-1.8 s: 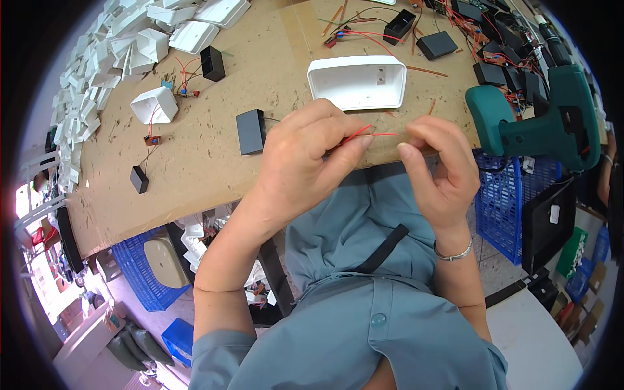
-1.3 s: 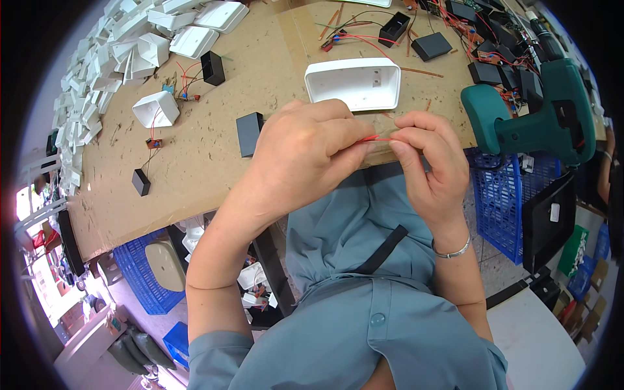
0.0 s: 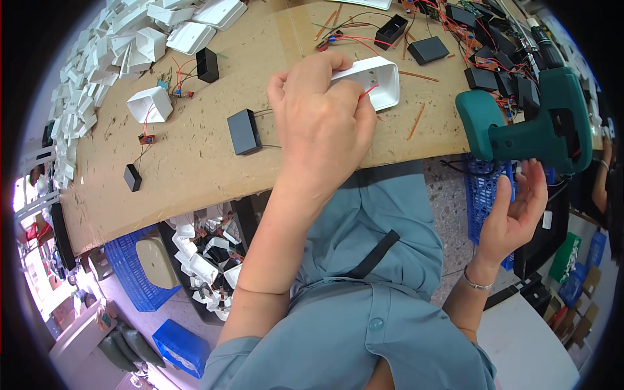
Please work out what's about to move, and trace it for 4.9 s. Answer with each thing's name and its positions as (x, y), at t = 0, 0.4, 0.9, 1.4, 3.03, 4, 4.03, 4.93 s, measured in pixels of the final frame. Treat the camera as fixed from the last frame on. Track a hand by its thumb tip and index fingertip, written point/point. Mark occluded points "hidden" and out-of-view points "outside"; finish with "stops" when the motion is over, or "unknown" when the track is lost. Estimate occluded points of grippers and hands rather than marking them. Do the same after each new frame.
green soldering gun: (541, 132) (541, 130) (556, 211) (478, 204) (467, 191) (468, 193) (468, 194) (514, 217)
right hand: (509, 178)/(535, 165) (510, 126)/(534, 107) (525, 215)/(561, 173) (452, 241)/(473, 193) (436, 226)/(449, 195) (438, 233)/(452, 196) (437, 233)/(452, 196) (485, 256)/(503, 192)

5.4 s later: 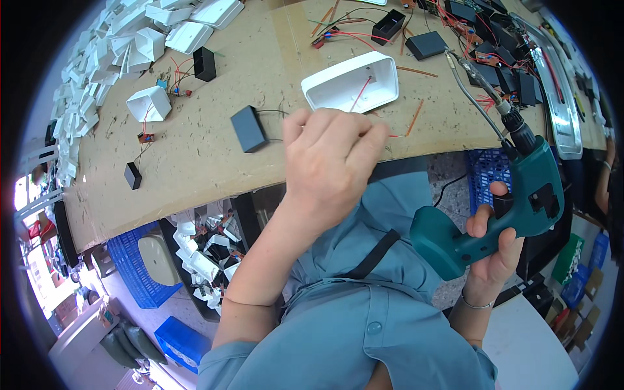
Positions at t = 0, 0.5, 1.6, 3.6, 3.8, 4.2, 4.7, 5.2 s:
green soldering gun: (515, 200) (512, 206) (480, 184) (480, 185) (479, 184) (480, 189) (510, 225) (491, 204)
white plastic housing: (350, 84) (356, 78) (362, 75) stops
black box with wired circuit board: (249, 129) (253, 133) (262, 129) stops
left hand: (366, 141)/(375, 131) (362, 98)/(358, 92) (359, 85)/(354, 86) (356, 85)/(353, 88) (356, 85)/(353, 88) (357, 85)/(353, 89) (365, 90)/(355, 85) (357, 92)/(353, 83)
right hand: (515, 236)/(511, 177) (495, 242)/(505, 177) (451, 216)/(461, 193) (447, 216)/(466, 185) (446, 216)/(467, 179) (444, 222)/(473, 176) (463, 251)/(488, 194) (465, 240)/(483, 188)

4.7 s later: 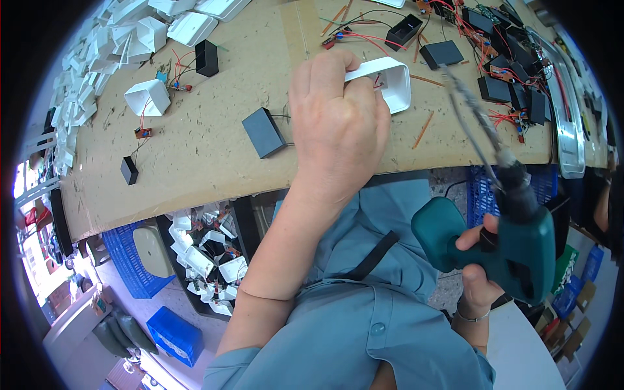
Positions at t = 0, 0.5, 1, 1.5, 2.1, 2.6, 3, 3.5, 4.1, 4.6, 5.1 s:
green soldering gun: (509, 246) (492, 222) (489, 204) (489, 200) (492, 204) (510, 224) (526, 233) (524, 224) (520, 222) (514, 218) (516, 204)
white plastic housing: (375, 83) (374, 84) (376, 83) (376, 82) (376, 82) (377, 81) (373, 91) (223, 79) (128, 133) (135, 117) (103, 147)
black box with wired circuit board: (263, 133) (262, 132) (262, 133) (263, 132) (262, 132) (263, 129) (265, 132) (244, 148) (164, 163) (134, 171) (117, 178)
white plastic housing: (147, 97) (147, 97) (147, 97) (147, 97) (147, 97) (147, 97) (147, 97) (147, 97) (147, 97) (148, 84) (97, 132)
left hand: (374, 97)/(364, 91) (366, 99)/(362, 88) (367, 99)/(360, 97) (364, 97)/(358, 97) (366, 97)/(362, 97) (369, 95)/(362, 96) (373, 122)/(357, 66) (225, 74)/(230, 63) (126, 127)/(123, 117) (144, 115)/(138, 95) (164, 31)/(152, 43)
right hand: (461, 268)/(490, 212) (463, 257)/(485, 205) (456, 234)/(473, 195) (454, 234)/(478, 187) (457, 239)/(483, 190) (477, 261)/(508, 198) (502, 257)/(527, 204) (503, 250)/(529, 194) (500, 246)/(526, 191) (493, 239)/(519, 187) (495, 227)/(517, 179)

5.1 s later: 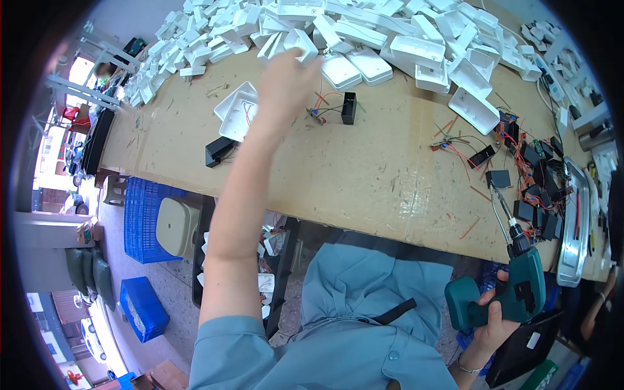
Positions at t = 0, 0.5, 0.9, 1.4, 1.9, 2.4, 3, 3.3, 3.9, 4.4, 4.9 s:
green soldering gun: (514, 289) (518, 290) (522, 293) (519, 299) (519, 295) (520, 288) (517, 282) (513, 276) (534, 255) (532, 247) (532, 247)
white plastic housing: (340, 71) (325, 71) (382, 115) (435, 184) stops
black box with wired circuit board: (349, 107) (349, 107) (349, 107) (349, 107) (349, 107) (346, 108) (325, 145) (325, 192) (336, 189) (342, 189) (342, 190)
left hand: (325, 63)/(302, 61) (330, 73)/(304, 56) (350, 95)/(372, 93) (423, 148)/(424, 156) (309, 75)/(300, 67) (325, 87)/(320, 87) (309, 70)/(313, 67) (380, 139)/(389, 135) (410, 194)/(406, 171) (417, 210)/(414, 196) (417, 217)/(412, 202)
right hand: (496, 301)/(519, 273) (501, 302)/(522, 274) (504, 305)/(525, 277) (501, 311)/(525, 282) (502, 309)/(525, 279) (503, 301)/(524, 272) (502, 301)/(519, 266) (503, 296)/(512, 259) (519, 258)/(543, 237) (496, 263)/(526, 248) (433, 246)/(455, 224)

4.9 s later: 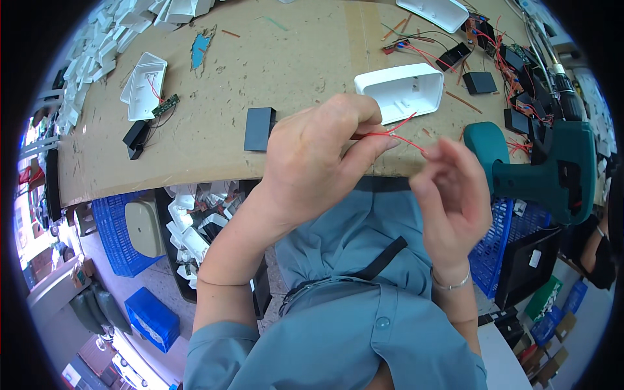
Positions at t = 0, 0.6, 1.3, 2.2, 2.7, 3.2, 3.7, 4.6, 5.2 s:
black box with wired circuit board: (259, 129) (255, 131) (258, 130) (254, 125) (253, 122) (256, 126) (269, 133) (277, 132) (291, 139)
left hand: (383, 140)/(371, 120) (367, 143)/(374, 135) (364, 154)/(369, 149) (355, 152)/(358, 148) (350, 149)/(356, 144) (353, 154)/(355, 142) (390, 152)/(397, 145) (382, 148)/(391, 140) (391, 140)/(395, 127)
right hand: (416, 178)/(441, 144) (403, 147)/(404, 138) (395, 145)/(398, 141) (385, 151)/(390, 147) (384, 153)/(391, 145) (389, 153)/(391, 143) (419, 152)/(418, 151) (416, 150)/(414, 141) (430, 127)/(445, 96)

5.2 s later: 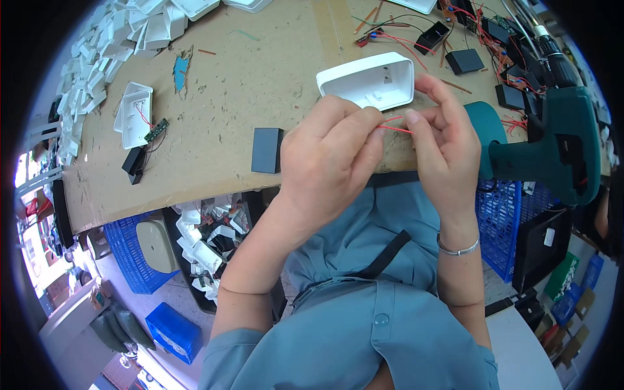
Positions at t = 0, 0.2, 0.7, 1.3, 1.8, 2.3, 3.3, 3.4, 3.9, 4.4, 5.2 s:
green soldering gun: (549, 148) (549, 148) (549, 148) (551, 147) (533, 245) (484, 217) (479, 196) (480, 195) (480, 194) (483, 198) (486, 202)
white plastic housing: (367, 82) (368, 82) (373, 81) (380, 78) stops
left hand: (373, 135)/(375, 121) (363, 119)/(361, 108) (369, 90)/(359, 84) (370, 90)/(365, 87) stops
right hand: (414, 115)/(425, 80) (452, 159)/(472, 119) (501, 208)/(531, 187) (522, 135)/(555, 107) (503, 266)/(532, 220) (447, 245)/(468, 201) (444, 222)/(460, 192) (444, 223)/(460, 192) (442, 226)/(460, 194) (445, 232)/(470, 184) (447, 236)/(474, 189)

